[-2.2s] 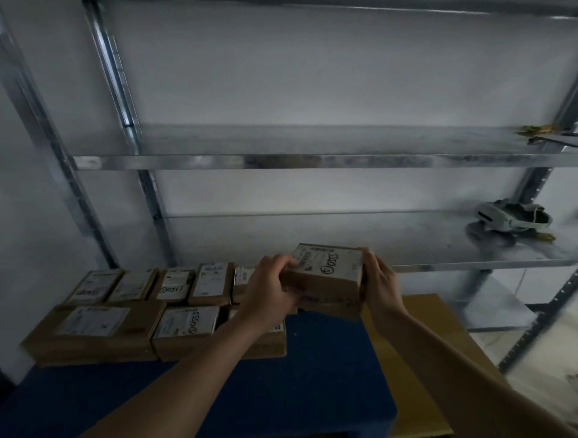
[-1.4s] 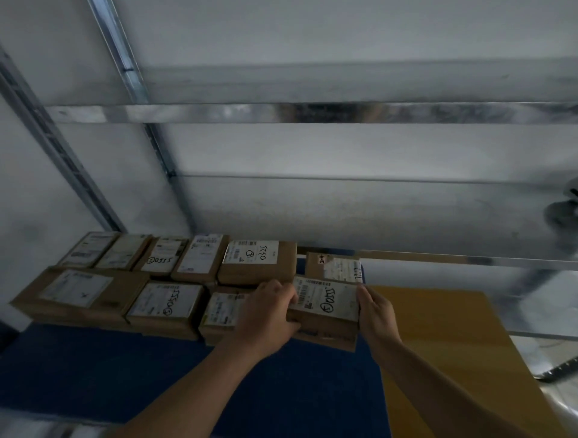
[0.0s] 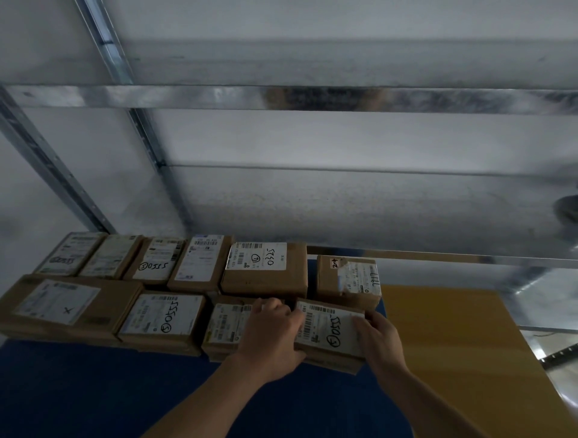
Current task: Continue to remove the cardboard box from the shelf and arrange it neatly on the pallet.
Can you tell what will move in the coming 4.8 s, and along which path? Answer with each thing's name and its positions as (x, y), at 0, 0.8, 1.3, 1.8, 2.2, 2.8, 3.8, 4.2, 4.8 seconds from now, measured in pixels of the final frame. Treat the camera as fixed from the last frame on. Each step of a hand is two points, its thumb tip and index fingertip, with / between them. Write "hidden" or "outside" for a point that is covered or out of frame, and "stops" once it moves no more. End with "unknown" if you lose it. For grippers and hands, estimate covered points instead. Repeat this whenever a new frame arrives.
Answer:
small taped cardboard box with bold handwritten label: (235, 330) (235, 330) (235, 330) (235, 330) (235, 330) (235, 330) (243, 330) (246, 328) (253, 329)
left hand: (308, 348)/(299, 326) (305, 345)/(298, 323) (306, 345)/(297, 322) (303, 346)/(297, 324) (303, 346)/(297, 322) (310, 350)/(302, 311) (249, 371)/(240, 321) (241, 370)/(233, 326) (253, 362)/(242, 327)
right hand: (356, 320)/(349, 320) (352, 319)/(347, 317) (346, 317)/(336, 315) (344, 318)/(334, 315) (341, 317)/(332, 314) (350, 320)/(341, 317) (259, 342)/(268, 301) (253, 353)/(267, 317) (262, 356)/(274, 328)

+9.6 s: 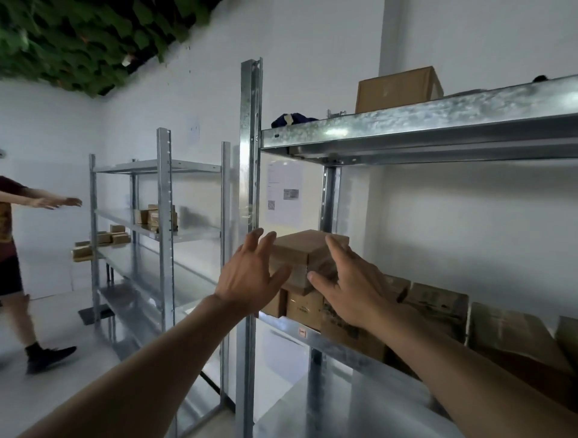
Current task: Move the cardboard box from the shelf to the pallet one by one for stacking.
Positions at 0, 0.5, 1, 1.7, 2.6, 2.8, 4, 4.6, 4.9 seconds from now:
flat cardboard box with red print and white tape: (303, 257) (304, 255) (342, 245) outside hidden hidden hidden hidden hidden
left hand: (292, 264)/(274, 229) (280, 262)/(275, 234) (318, 246)/(309, 233) outside unknown
right hand: (306, 270)/(326, 231) (287, 259)/(311, 234) (349, 244)/(359, 231) unknown

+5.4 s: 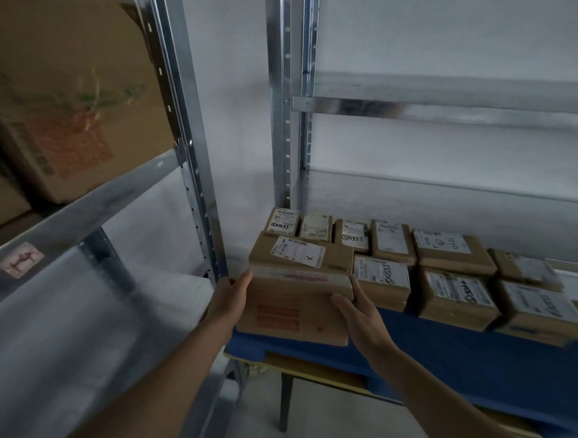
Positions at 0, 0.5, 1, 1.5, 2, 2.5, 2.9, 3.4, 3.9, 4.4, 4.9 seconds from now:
flat cardboard box with red print and white tape: (295, 303) (291, 306) (283, 308) (283, 306) (283, 307) (283, 306) (279, 307) (282, 312) stops
left hand: (251, 262)/(248, 277) (247, 287)/(246, 286) (240, 315)/(246, 289) (244, 314)/(248, 289) (244, 315)/(246, 291) (235, 317)/(244, 285) (226, 315)/(226, 285) (213, 317)/(205, 280) (168, 429)/(148, 368) outside unknown
right hand: (329, 290)/(341, 267) (324, 311)/(337, 284) (313, 338)/(320, 321) (313, 339)/(315, 297) (313, 336)/(316, 296) (315, 338)/(317, 296) (317, 337)/(321, 291) (308, 311)/(313, 276) (307, 342)/(307, 304) (203, 407)/(200, 308) unknown

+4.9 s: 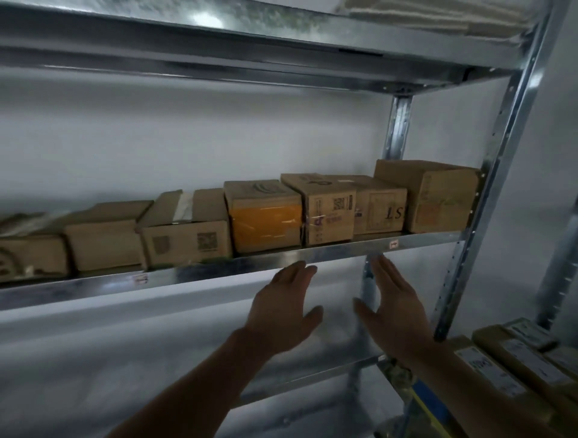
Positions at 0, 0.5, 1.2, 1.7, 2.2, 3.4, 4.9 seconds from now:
left hand: (326, 302)/(315, 258) (273, 283)/(262, 236) (280, 250)/(267, 211) (66, 298)/(28, 243) outside unknown
right hand: (349, 298)/(365, 261) (304, 278)/(327, 224) (303, 235)/(313, 196) (137, 266)/(144, 204) outside outside outside

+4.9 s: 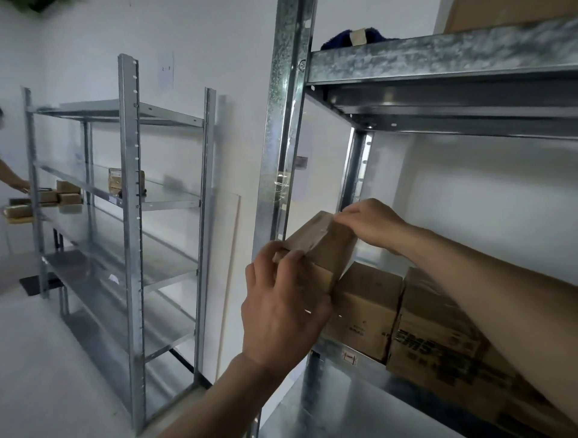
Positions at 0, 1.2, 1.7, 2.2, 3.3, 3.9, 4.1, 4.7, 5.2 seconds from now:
slim cardboard box with white lettering and lines: (316, 253) outside outside outside hidden hidden hidden hidden hidden
left hand: (329, 300)/(304, 254) outside outside outside unknown
right hand: (334, 213)/(341, 224) outside outside outside unknown

